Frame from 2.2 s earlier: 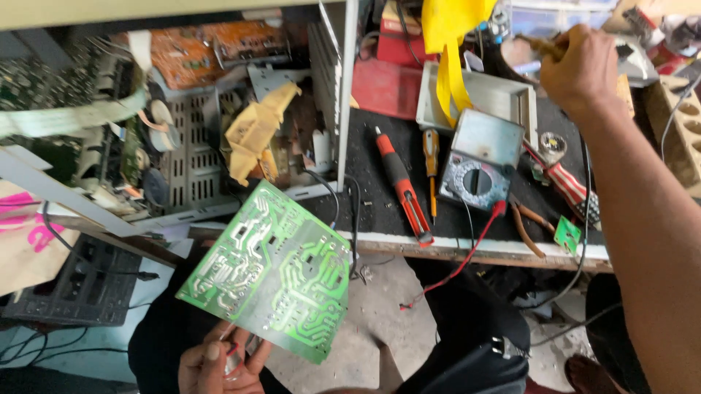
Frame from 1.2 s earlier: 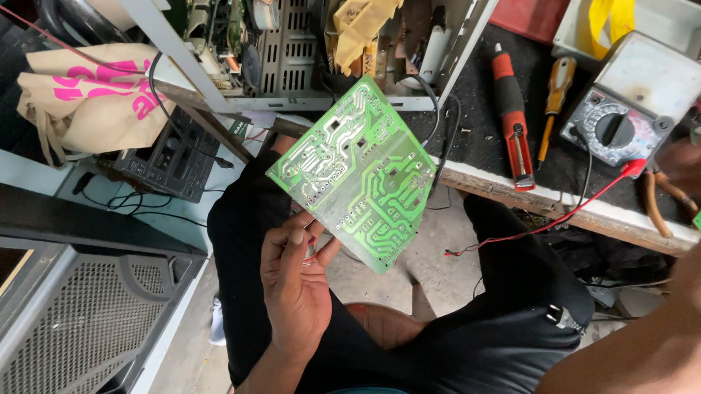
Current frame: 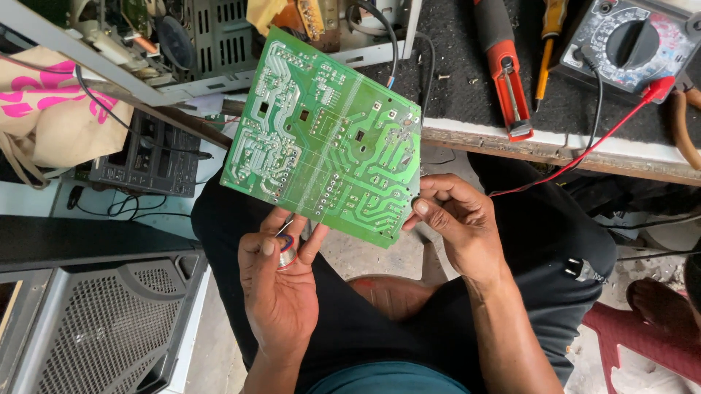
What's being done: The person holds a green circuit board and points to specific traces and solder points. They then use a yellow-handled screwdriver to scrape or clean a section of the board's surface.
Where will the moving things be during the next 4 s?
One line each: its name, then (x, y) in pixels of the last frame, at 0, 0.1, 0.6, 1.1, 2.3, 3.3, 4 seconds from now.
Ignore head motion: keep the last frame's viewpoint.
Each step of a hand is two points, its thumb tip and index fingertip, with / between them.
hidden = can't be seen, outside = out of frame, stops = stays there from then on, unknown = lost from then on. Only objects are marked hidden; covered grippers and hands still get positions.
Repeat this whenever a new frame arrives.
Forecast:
green circuit board: (323, 140) (333, 137) (349, 129) stops
small spool of solder wire: (284, 251) (294, 249) (321, 251) (325, 253) hidden hidden hidden
left hand: (272, 247)/(274, 250) (283, 246)/(286, 249) (316, 252)/(321, 255) (321, 252)/(328, 255) (375, 240)/(372, 256) (375, 250)/(372, 238) (379, 252)/(379, 245)
right hand: (418, 207)/(415, 188) (428, 200)/(425, 180) (440, 178)/(438, 159) (438, 177)/(424, 181) (428, 181)/(414, 184) stops

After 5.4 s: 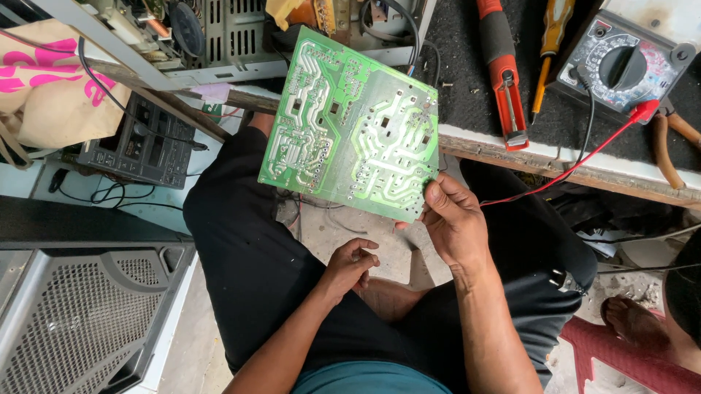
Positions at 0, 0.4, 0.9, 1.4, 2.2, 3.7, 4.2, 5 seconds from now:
small spool of solder wire: hidden hidden (363, 292) (360, 242) (365, 229) (360, 223) (360, 224) hidden
left hand: (374, 258)/(377, 248) (375, 258)/(377, 248) (371, 262)/(384, 256) (351, 228)/(371, 218) (352, 214)/(365, 216) (354, 216)/(361, 212) (353, 215)/(363, 208) (350, 222)/(385, 193)
right hand: (430, 186)/(417, 184) (425, 185)/(410, 185) (431, 189)/(413, 191) (430, 189)/(419, 199) (428, 188)/(423, 203) (429, 189)/(423, 202) (429, 189)/(422, 202) (430, 190)/(412, 193)

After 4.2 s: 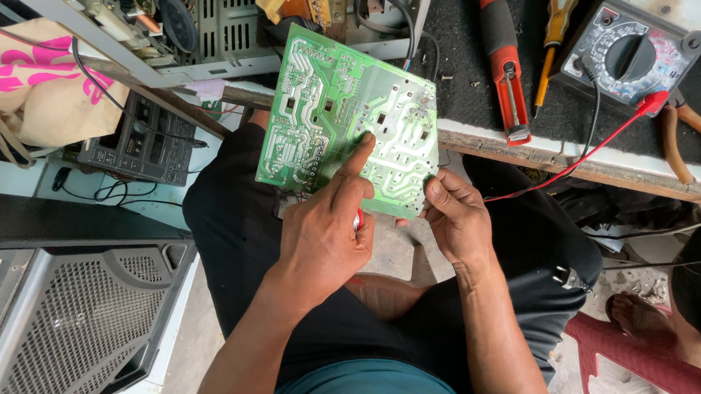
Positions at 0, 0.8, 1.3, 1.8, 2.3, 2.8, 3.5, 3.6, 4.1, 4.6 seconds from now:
left hand: (351, 211)/(360, 204) (348, 218)/(383, 189) (347, 212)/(387, 181) stops

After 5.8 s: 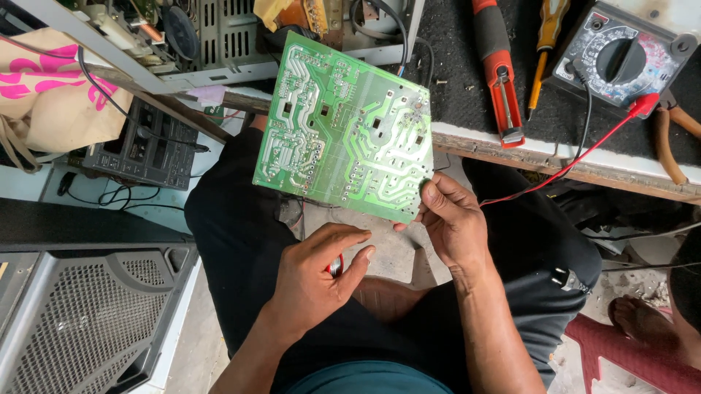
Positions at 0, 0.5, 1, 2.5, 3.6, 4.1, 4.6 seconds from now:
green circuit board: (345, 128) (347, 131) (360, 134) (361, 130) (365, 125) (352, 134) (349, 135)
small spool of solder wire: (335, 266) hidden hidden hidden hidden hidden (330, 238)
left hand: (369, 251)/(369, 237) (347, 217)/(354, 213) (366, 201)/(363, 223) (361, 199)/(357, 227) (368, 203)/(384, 208) (354, 197)/(372, 210) (348, 198)/(348, 250)
right hand: (425, 189)/(418, 203) (423, 181)/(409, 186) (443, 170)/(426, 175) (343, 252)/(340, 241) unknown

